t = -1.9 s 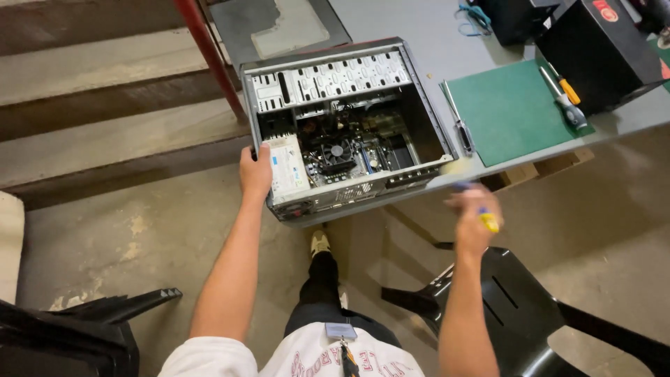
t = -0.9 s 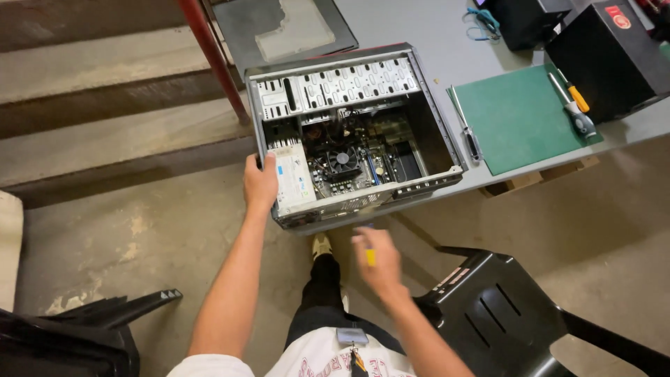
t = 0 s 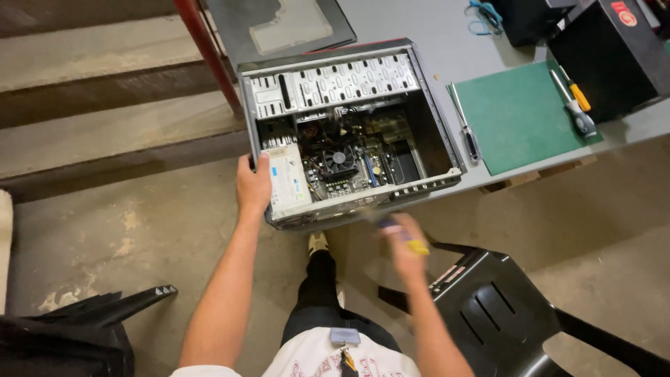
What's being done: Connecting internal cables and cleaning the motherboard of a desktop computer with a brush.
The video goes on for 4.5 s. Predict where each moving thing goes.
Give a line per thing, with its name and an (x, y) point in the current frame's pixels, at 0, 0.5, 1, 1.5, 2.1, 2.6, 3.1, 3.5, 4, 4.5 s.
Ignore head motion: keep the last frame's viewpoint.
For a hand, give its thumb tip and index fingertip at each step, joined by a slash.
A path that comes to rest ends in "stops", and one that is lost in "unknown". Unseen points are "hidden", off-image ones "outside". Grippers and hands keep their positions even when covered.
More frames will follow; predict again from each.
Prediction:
blue and yellow paintbrush: (393, 229) (429, 224) (431, 230) (433, 240) (431, 180) (364, 168) (349, 174) (328, 177) (371, 166) (395, 152)
left hand: (265, 154)/(255, 156) (266, 155)/(257, 157) (264, 156)/(254, 157) (267, 154)/(257, 156) (267, 153)/(254, 158) (268, 159)/(265, 162) (268, 170)/(258, 172) (265, 166)/(258, 173) (269, 159)/(259, 161) (270, 150)/(254, 158)
right hand: (392, 233)/(395, 230) (433, 221)/(430, 219) (440, 226)/(433, 219) (435, 237)/(433, 234) (429, 171)/(424, 167) (356, 168)/(357, 177) (348, 178)/(348, 184) (329, 180)/(328, 186) (367, 168)/(368, 170) (388, 156)/(393, 158)

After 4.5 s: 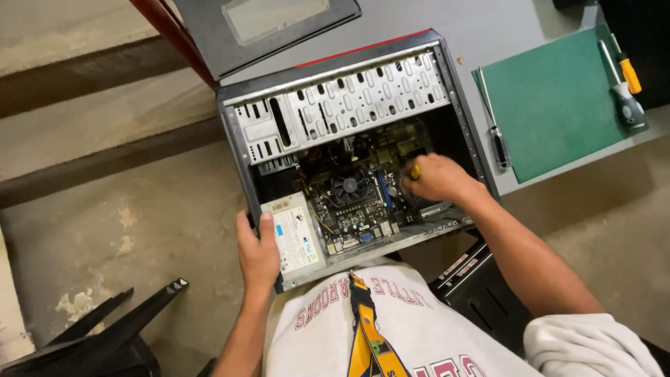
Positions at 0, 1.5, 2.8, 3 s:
blue and yellow paintbrush: (410, 176) (410, 156) (417, 131) (407, 134)
right hand: (403, 183)/(408, 181) (391, 170)/(393, 173) (409, 130)/(420, 138) (399, 136)/(401, 137)

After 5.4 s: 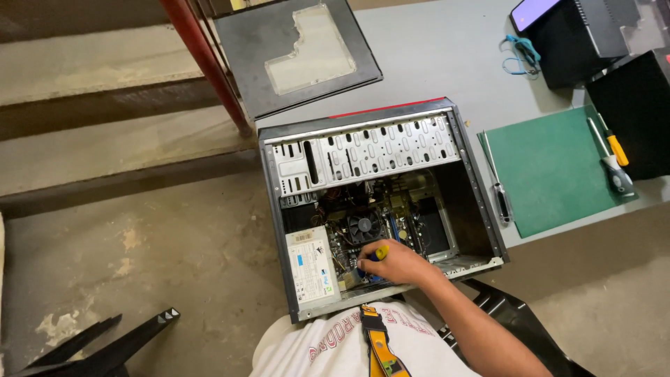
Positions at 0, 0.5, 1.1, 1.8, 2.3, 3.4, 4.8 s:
blue and yellow paintbrush: (370, 262) (370, 260) (369, 265) (412, 217) (361, 214) (371, 245) (422, 225)
right hand: (358, 266)/(363, 272) (359, 264)/(364, 270) (363, 268)/(362, 272) (406, 236)/(404, 229) (356, 221)/(356, 214) (370, 253)/(374, 252) (412, 236)/(422, 236)

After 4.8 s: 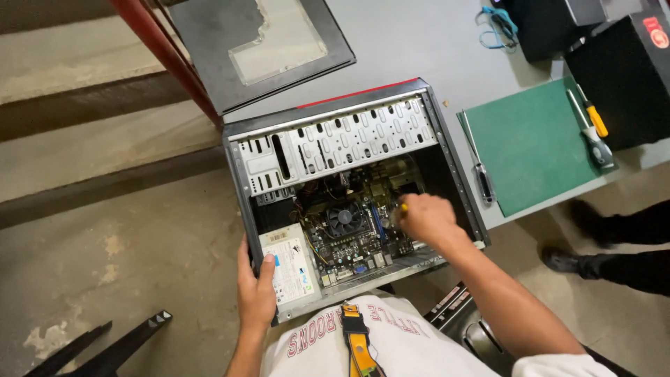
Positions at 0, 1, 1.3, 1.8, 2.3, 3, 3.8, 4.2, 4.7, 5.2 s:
blue and yellow paintbrush: (402, 212) (415, 169) (416, 170) (400, 180) (351, 145) (443, 109) (453, 103) (374, 121) (418, 112) (292, 147)
right hand: (393, 223)/(403, 223) (399, 169)/(406, 168) (403, 172)/(408, 173) (393, 179)/(389, 182) (348, 159)/(338, 147) (432, 116)/(431, 106) (443, 105)/(441, 101) (365, 121)/(358, 126) (411, 117)/(405, 117) (271, 131)/(278, 150)

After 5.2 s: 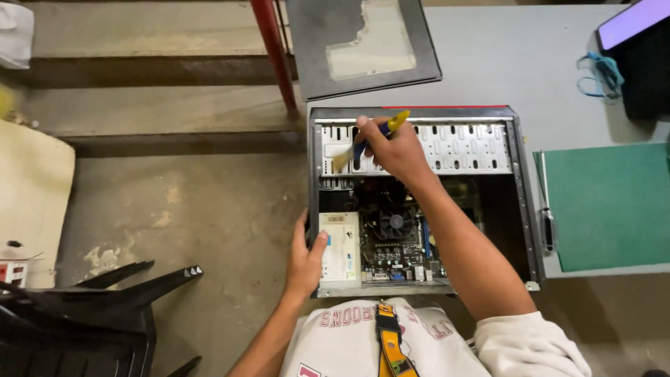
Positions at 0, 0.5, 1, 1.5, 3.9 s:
blue and yellow paintbrush: (370, 141) (362, 155) (370, 250) (500, 279) (584, 232)
black windowed computer side panel: (363, 40) (363, 40) (363, 40) (363, 40) outside
left hand: (325, 230)/(308, 206) (324, 229)/(307, 206) (305, 229)/(306, 213) (302, 227)/(302, 213) outside
right hand: (358, 121)/(357, 140) (353, 124)/(352, 151) (363, 236)/(379, 253) (498, 270)/(481, 266) (557, 325)/(569, 314)

